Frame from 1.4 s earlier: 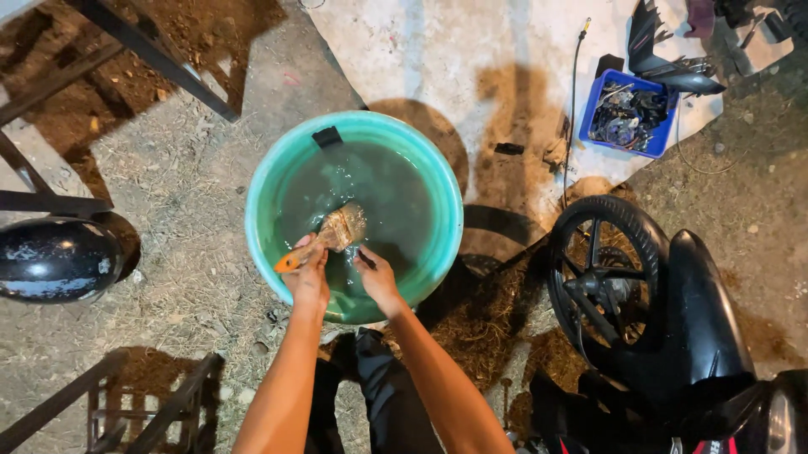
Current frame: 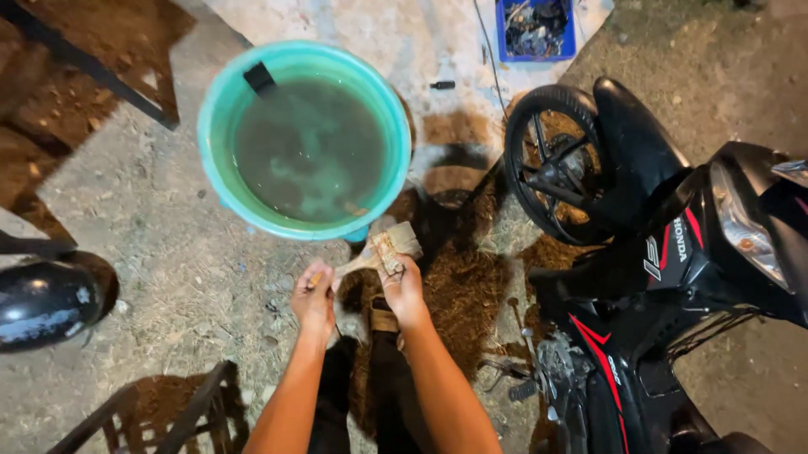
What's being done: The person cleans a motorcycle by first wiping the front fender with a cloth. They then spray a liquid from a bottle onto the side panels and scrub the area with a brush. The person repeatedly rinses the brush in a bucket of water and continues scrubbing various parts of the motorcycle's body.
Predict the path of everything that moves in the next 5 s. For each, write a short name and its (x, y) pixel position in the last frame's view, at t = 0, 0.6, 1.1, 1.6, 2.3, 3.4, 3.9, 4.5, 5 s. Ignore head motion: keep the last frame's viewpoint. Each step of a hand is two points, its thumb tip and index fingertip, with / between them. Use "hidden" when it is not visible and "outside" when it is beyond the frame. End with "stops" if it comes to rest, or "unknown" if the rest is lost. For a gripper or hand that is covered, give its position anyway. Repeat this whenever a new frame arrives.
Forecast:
white spray bottle with blue nozzle: hidden hidden outside outside outside outside outside (219, 446) (211, 447)
left hand: (335, 272)/(325, 262) (324, 261)/(315, 255) (333, 266)/(318, 263) (315, 250)/(307, 248) (345, 206)/(339, 195) (308, 243)/(295, 223) (258, 344)/(236, 330) outside outside
right hand: (399, 255)/(393, 247) (381, 261)/(382, 258) (378, 256)/(376, 256) (352, 250)/(347, 251) (373, 206)/(374, 197) (318, 226)/(306, 201) (268, 304)/(250, 282) outside outside

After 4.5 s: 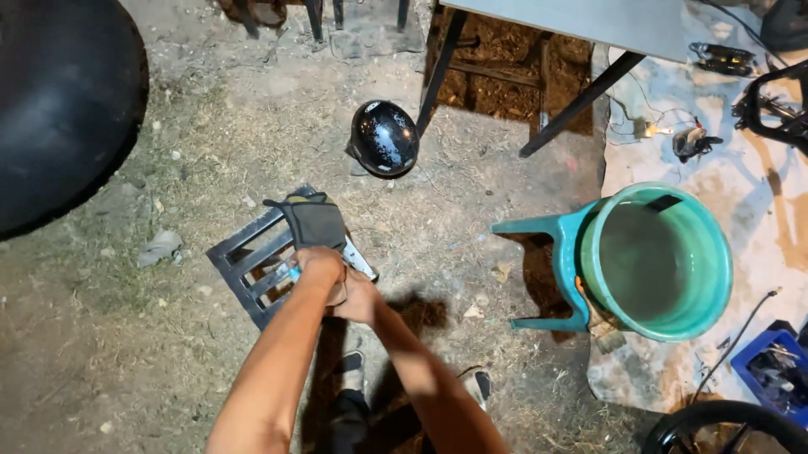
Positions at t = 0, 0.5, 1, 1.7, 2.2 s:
white spray bottle with blue nozzle: (318, 280) (311, 276) (379, 274) (504, 428) outside
left hand: (336, 274)/(327, 263) (313, 252)/(315, 258) (372, 302)/(386, 246) outside/(521, 439) outside
right hand: (323, 310)/(327, 269) (303, 295)/(307, 266) (377, 281)/(390, 267) outside outside

